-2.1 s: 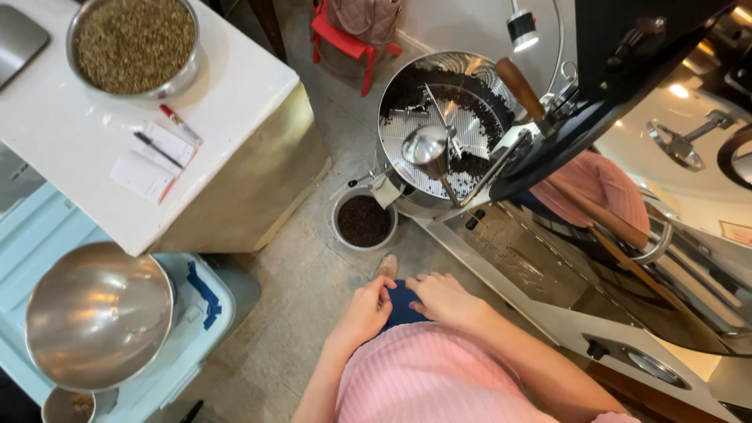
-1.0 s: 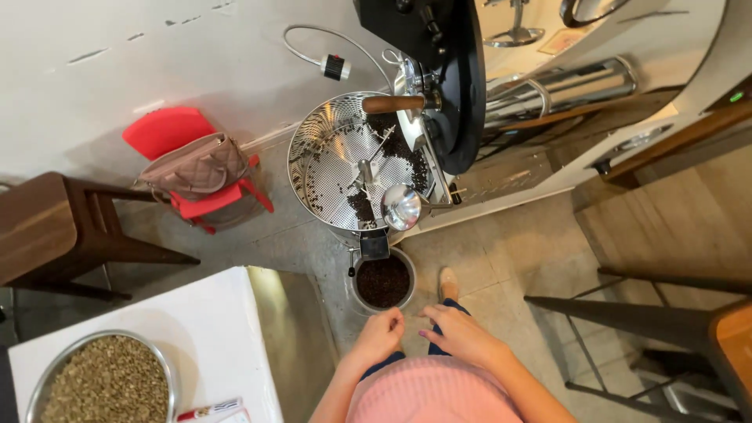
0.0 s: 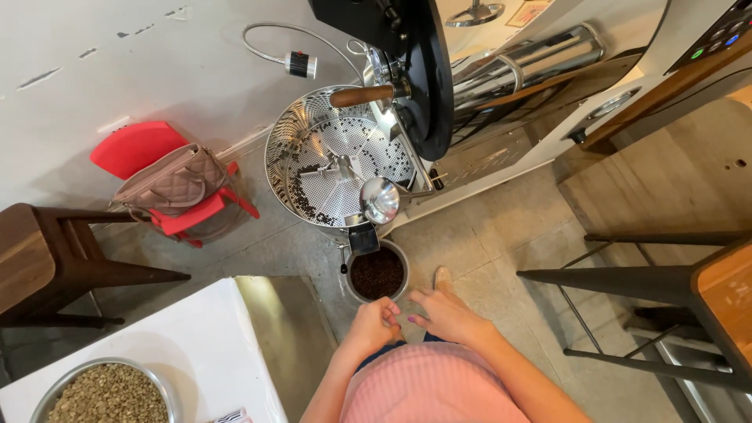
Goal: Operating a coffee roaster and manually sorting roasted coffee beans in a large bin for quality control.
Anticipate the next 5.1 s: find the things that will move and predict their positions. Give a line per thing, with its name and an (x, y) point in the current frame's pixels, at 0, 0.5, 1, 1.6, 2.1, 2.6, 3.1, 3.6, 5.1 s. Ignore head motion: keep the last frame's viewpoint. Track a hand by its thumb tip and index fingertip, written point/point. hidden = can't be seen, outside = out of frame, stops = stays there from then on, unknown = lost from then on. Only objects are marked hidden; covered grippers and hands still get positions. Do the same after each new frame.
left hand: (394, 328)/(398, 317) (403, 314)/(407, 317) (403, 317)/(406, 320) (401, 320)/(405, 324) (400, 320)/(403, 325) (400, 319)/(403, 325) (401, 321)/(404, 325) (400, 332)/(399, 324) (535, 327)/(519, 312)
right hand: (410, 319)/(414, 307) (416, 319)/(420, 307) (416, 321)/(418, 307) (416, 323)/(420, 309) (415, 321)/(418, 307) (414, 321)/(418, 307) (414, 322)/(418, 307) (413, 319)/(411, 308) (523, 309)/(506, 301)

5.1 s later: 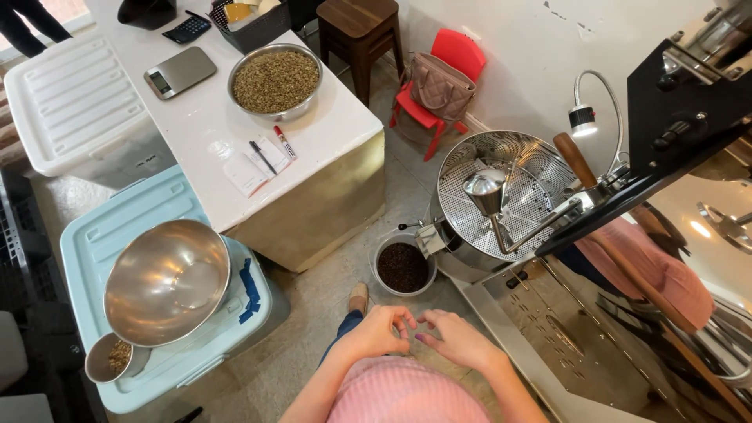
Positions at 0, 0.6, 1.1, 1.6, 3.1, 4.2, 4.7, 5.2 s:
left hand: (403, 346)/(413, 331) (408, 344)/(417, 335) (413, 350)/(421, 337) (413, 344)/(424, 336) (424, 367)/(435, 344) (446, 351)/(470, 358) (522, 378)/(515, 378) outside
right hand: (417, 337)/(418, 327) (424, 347)/(425, 332) (432, 350)/(429, 339) (434, 352)/(431, 340) (440, 351)/(446, 346) (507, 366)/(504, 363) outside outside

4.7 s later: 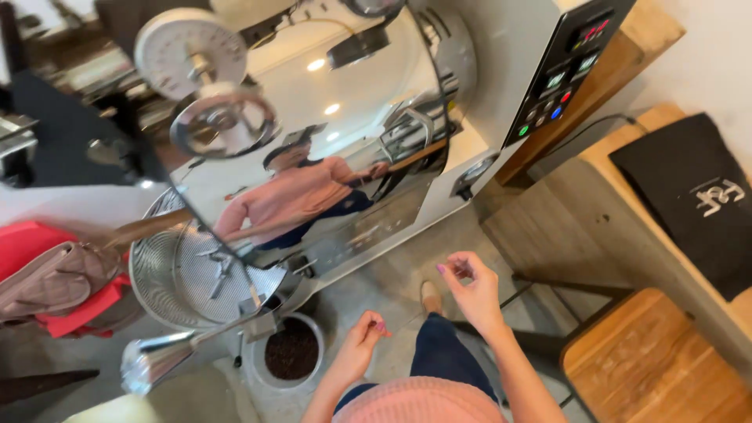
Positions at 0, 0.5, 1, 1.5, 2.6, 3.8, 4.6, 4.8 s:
left hand: (382, 324)/(381, 330) (430, 239)/(433, 242) (421, 237)/(423, 234) (428, 239)/(431, 237) (414, 283)/(416, 279) (266, 398)/(268, 392) (281, 385)/(273, 386) (281, 386)/(270, 388)
right hand: (441, 269)/(448, 265) (508, 143)/(540, 128) (504, 145)/(540, 124) (510, 149)/(542, 121) (433, 256)/(420, 246) (265, 374)/(265, 373) (258, 329)/(253, 329) (257, 327)/(251, 328)

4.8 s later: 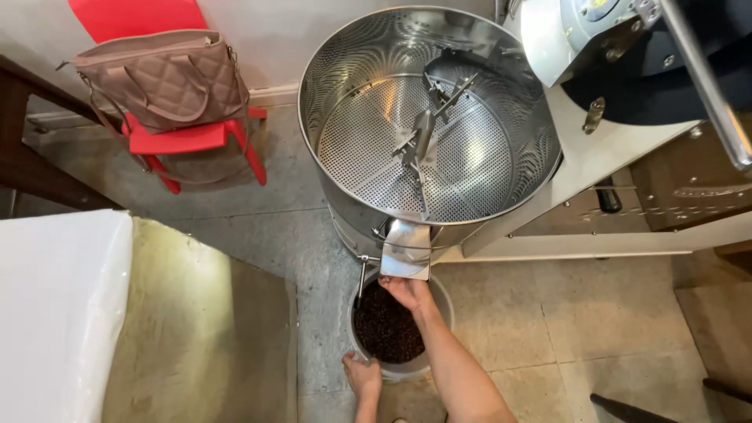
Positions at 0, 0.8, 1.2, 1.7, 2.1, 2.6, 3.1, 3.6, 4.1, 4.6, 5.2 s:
clear plastic bucket with handle: (397, 323) (400, 320) (398, 321) (418, 404) outside outside hidden hidden hidden hidden hidden
left hand: (371, 358)/(353, 351) (369, 340)/(346, 328) (362, 348)/(345, 332) outside/(343, 421) outside outside unknown
right hand: (400, 258)/(390, 256) (411, 288)/(399, 289) (442, 328)/(446, 328) (491, 420)/(481, 406) outside outside unknown

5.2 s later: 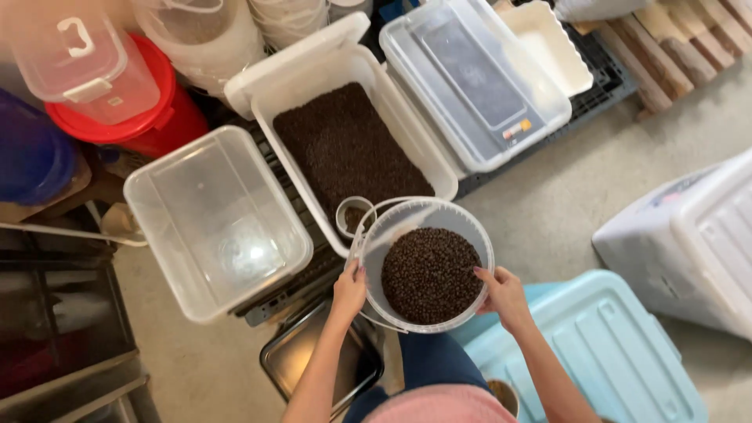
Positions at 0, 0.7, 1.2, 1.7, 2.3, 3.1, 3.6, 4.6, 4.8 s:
clear plastic bucket with handle: (427, 267) (428, 205) (416, 190) (402, 175) (405, 176) (398, 168) (402, 160) (423, 189) (427, 195)
left hand: (361, 267)/(359, 262) (361, 196)/(367, 205) (347, 181)/(348, 191) (335, 169)/(336, 178) (340, 172)/(344, 183) (340, 166)/(343, 176) (339, 157)/(343, 167) (357, 182)/(359, 194) (357, 193)/(359, 206)
right hand: (476, 270)/(482, 284) (435, 137)/(442, 128) (403, 112)/(411, 108) (380, 95)/(391, 91) (374, 92)/(385, 90) (365, 83)/(379, 84) (371, 76)/(383, 75) (394, 96)/(401, 96) (407, 111)/(414, 107)

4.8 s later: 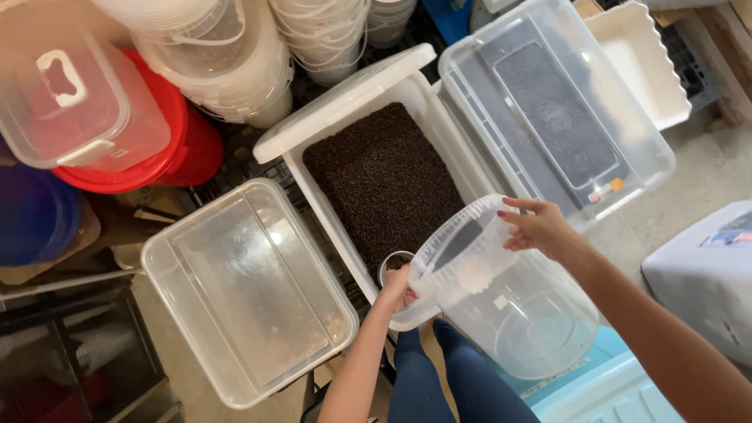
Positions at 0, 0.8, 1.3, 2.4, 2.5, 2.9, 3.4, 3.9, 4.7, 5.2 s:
clear plastic bucket with handle: (503, 288) (588, 395) outside outside stops
left hand: (413, 266)/(413, 277) (558, 403)/(539, 365) outside outside outside outside outside outside outside outside
right hand: (502, 214)/(507, 201) outside outside outside outside outside outside outside outside outside

